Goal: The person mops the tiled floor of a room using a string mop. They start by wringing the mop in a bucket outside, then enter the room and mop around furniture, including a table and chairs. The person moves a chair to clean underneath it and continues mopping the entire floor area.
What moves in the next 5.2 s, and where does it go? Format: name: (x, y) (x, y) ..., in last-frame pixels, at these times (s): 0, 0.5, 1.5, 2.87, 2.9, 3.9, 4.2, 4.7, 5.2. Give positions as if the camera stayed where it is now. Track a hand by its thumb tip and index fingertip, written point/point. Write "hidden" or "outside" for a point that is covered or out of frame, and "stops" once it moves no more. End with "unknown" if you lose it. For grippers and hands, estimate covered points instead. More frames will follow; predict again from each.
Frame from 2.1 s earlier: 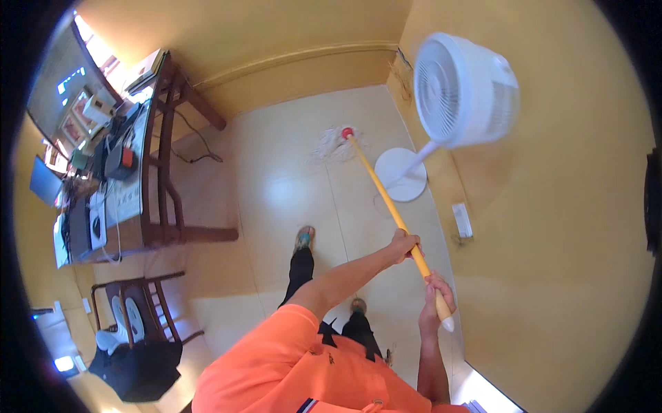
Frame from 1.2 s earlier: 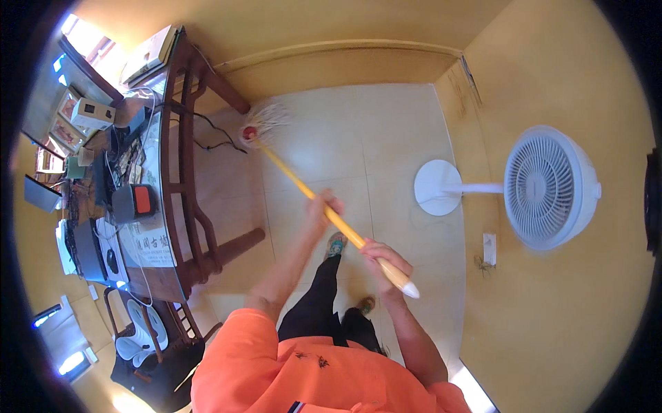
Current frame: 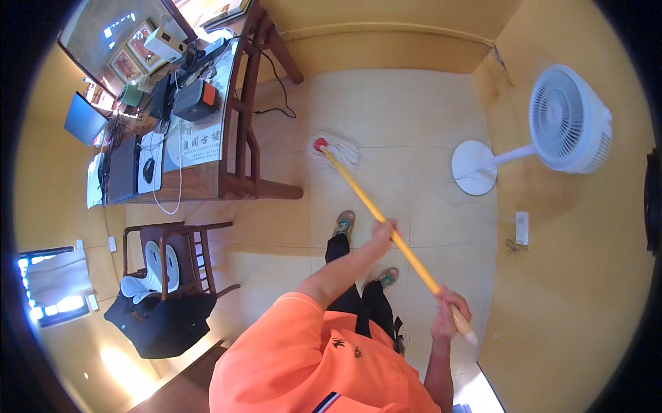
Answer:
string mop with yellow handle: (371, 206) (295, 154) (414, 318) (387, 400) (382, 398) (244, 301) (252, 268) (182, 198) (163, 192)
left hand: (394, 219)/(393, 221) (287, 144)/(292, 148) (435, 334)/(431, 338) (402, 406)/(399, 406) (399, 404)/(396, 405) (284, 313)/(284, 310) (238, 293)/(237, 285) (172, 289)/(161, 282) (174, 281)/(167, 278)
right hand: (444, 301)/(446, 297) (311, 164)/(309, 156) outside outside outside outside/(280, 408) (303, 371)/(310, 363) (219, 218)/(220, 215) (183, 196)/(187, 191)

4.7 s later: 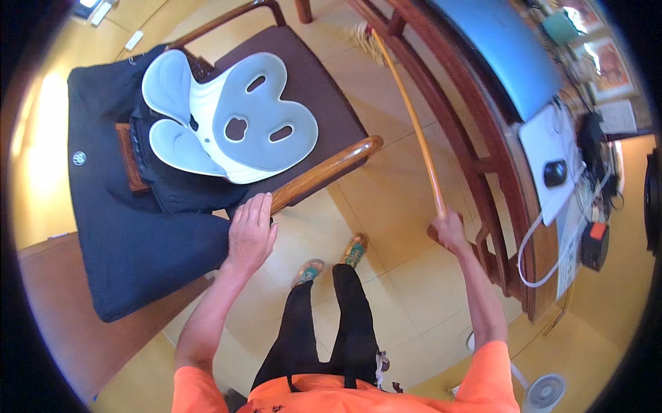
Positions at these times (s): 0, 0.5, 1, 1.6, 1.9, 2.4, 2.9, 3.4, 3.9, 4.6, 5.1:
string mop with yellow handle: (413, 117) (366, 46) (405, 79) (442, 231) (454, 152) (384, 71) (364, 108) (416, 245) (385, 147) (429, 308) (450, 269)
left hand: (276, 224)/(269, 193) (291, 212)/(277, 187) (286, 213)/(274, 189) (293, 206)/(282, 182) (289, 211)/(279, 186) (285, 213)/(274, 188) (288, 210)/(277, 188) (291, 210)/(279, 186) (287, 204)/(276, 183) (304, 270)/(306, 255) (291, 324)/(295, 318)
right hand: (435, 220)/(439, 220) (384, 92)/(394, 95) (428, 162)/(434, 166) (403, 350)/(405, 351) (437, 241)/(437, 248) (392, 139)/(394, 142) (407, 227)/(408, 225) (463, 382)/(466, 383) (431, 269)/(437, 273) outside (483, 379)/(488, 378)

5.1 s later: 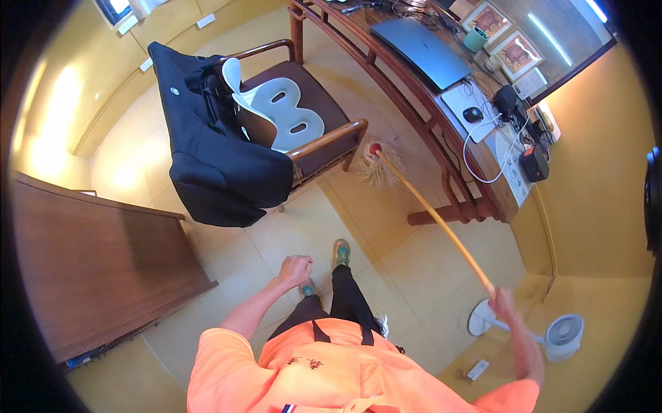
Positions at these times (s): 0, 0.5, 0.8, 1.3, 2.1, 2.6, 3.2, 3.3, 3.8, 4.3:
string mop with yellow handle: (428, 209) (369, 88) (329, 65) (289, 42) (247, 5) (222, 9) (231, 34) (233, 33) outside outside
left hand: (309, 265)/(311, 263) (292, 283)/(295, 279) (272, 295)/(273, 294) (207, 261)/(210, 259) (164, 141)/(167, 143) (180, 68)/(183, 71) (231, 52)/(231, 62) (233, 52)/(234, 58) (280, 12)/(283, 14) outside
right hand: (492, 300)/(495, 299) (428, 104)/(433, 104) (378, 65)/(381, 62) (335, 21)/(339, 20) outside outside (174, 33)/(176, 29) (175, 34)/(177, 32) outside outside

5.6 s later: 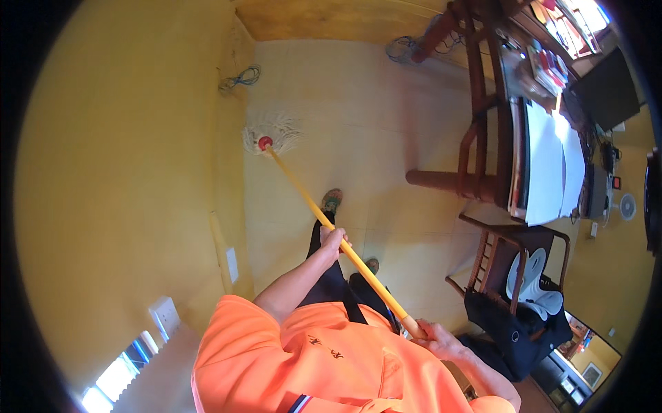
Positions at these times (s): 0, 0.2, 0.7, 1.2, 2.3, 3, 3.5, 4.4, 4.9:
string mop with yellow handle: (318, 213) (358, 254) (430, 300) (325, 358) (411, 362) (387, 370) outside outside (457, 381)
left hand: (346, 233)/(338, 229) (380, 270)/(374, 266) (439, 303)/(436, 299) (353, 339)/(351, 338) (434, 347)/(432, 346) (407, 347)/(404, 344) (350, 399)/(351, 397) (363, 401)/(363, 401) (478, 357)/(479, 355)
right hand: (412, 341)/(414, 333) (442, 371)/(445, 367) (453, 405)/(458, 398) outside/(410, 411) (481, 409)/(481, 402) (460, 407)/(458, 398) outside outside (522, 412)/(516, 412)

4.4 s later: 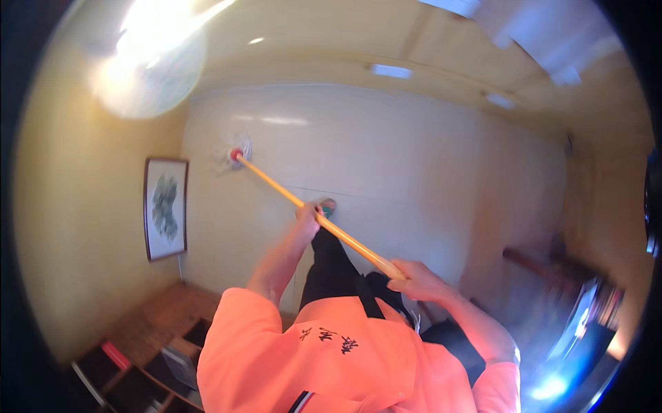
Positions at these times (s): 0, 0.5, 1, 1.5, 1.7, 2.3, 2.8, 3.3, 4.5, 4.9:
string mop with yellow handle: (295, 200) (490, 307) (490, 300) (318, 251) (268, 262) (406, 285) (404, 271) (240, 243) (238, 310) (320, 325)
left hand: (310, 208)/(308, 208) (485, 321)/(483, 322) (497, 316)/(495, 318) (336, 240)/(339, 242) (282, 247)/(284, 248) (437, 276)/(437, 276) (434, 264)/(431, 265) (263, 223)/(265, 226) (252, 293)/(252, 295) (356, 293)/(359, 292)
right hand: (389, 288)/(393, 280) (506, 407)/(519, 389) (529, 391)/(534, 378) (427, 293)/(416, 279) (353, 290)/(343, 279) (512, 346)/(510, 331) (482, 356)/(484, 341) (315, 303)/(304, 286) (287, 317)/(275, 311) (420, 331)/(404, 319)

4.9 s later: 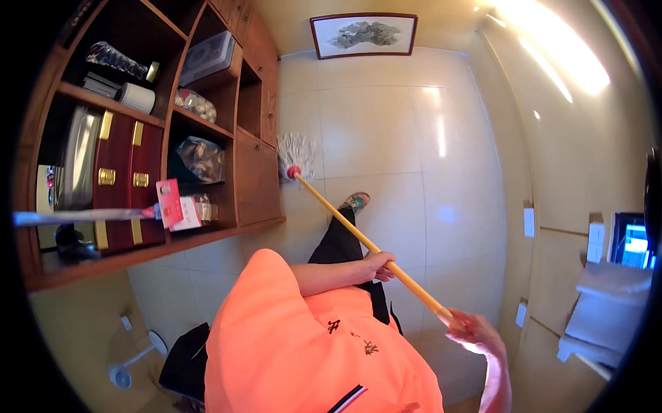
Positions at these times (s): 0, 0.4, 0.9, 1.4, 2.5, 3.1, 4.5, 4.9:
string mop with yellow handle: (355, 231) (368, 278) (357, 286) (378, 339) (347, 386) (290, 354) (201, 365) (183, 377)
left hand: (394, 259)/(390, 261) (380, 268)/(378, 269) (361, 272)/(359, 276) (360, 339)/(356, 340) (347, 361)/(343, 359) (291, 325)/(291, 324) (213, 357)/(212, 356) (198, 369)/(197, 367)
right hand: (449, 334)/(448, 313) (465, 366)/(469, 353) (444, 388)/(439, 384) outside outside outside (144, 411)/(143, 408) (121, 388)/(123, 388)

